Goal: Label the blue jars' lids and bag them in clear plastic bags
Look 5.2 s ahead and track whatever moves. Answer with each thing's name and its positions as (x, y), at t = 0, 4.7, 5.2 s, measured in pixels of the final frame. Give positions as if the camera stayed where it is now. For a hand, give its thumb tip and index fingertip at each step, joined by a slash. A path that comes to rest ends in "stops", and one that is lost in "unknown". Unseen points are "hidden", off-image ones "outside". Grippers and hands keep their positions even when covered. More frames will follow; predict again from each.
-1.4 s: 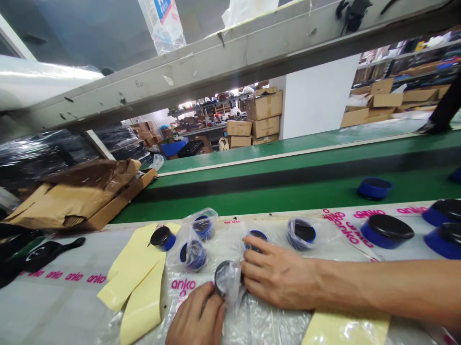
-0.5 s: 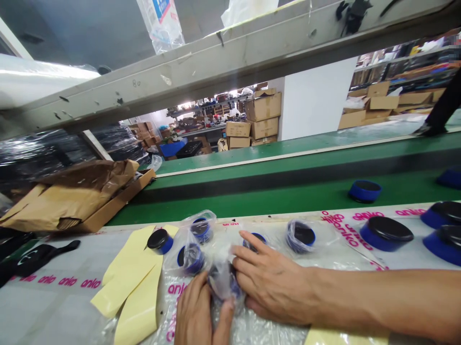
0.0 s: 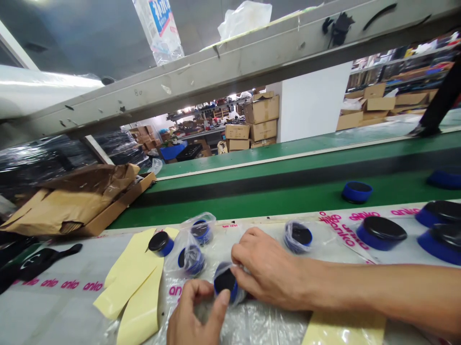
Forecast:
left hand: (223, 283)/(210, 282) outside unknown

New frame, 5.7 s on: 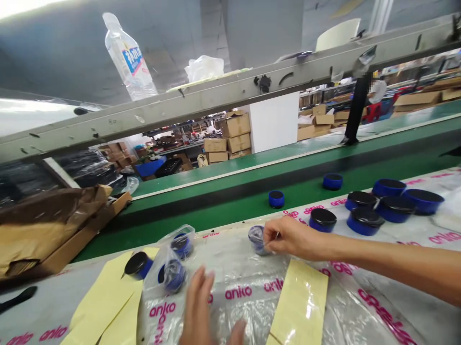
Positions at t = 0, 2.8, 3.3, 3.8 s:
blue jar with black lid in clear bag: (172, 274) (172, 274) (172, 274) (176, 284)

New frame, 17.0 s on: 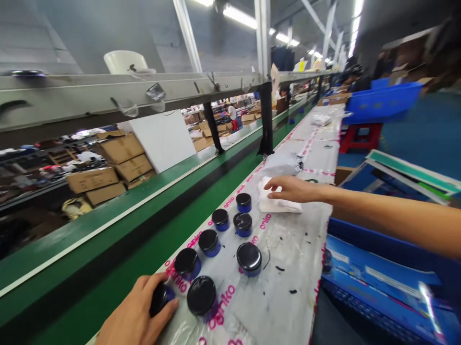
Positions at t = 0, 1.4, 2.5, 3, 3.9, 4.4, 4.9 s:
blue jar with black lid: hidden (155, 315) (163, 308) stops
right hand: (267, 196)/(263, 192) (227, 273)/(213, 264) outside outside outside outside outside

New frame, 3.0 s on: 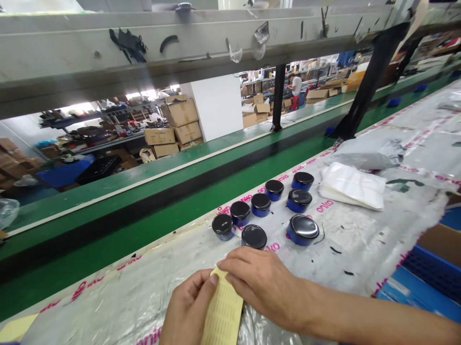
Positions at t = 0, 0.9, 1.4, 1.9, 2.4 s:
yellow label sheet: (223, 310) (223, 316) (223, 318) stops
left hand: (221, 271)/(227, 280) (216, 268)/(222, 287) (220, 269)/(218, 294) (219, 268)/(221, 294) (218, 268)/(216, 296)
right hand: (231, 275)/(220, 274) (228, 277)/(217, 276) (230, 279)/(223, 284) (243, 277)/(231, 284) (250, 277)/(235, 284)

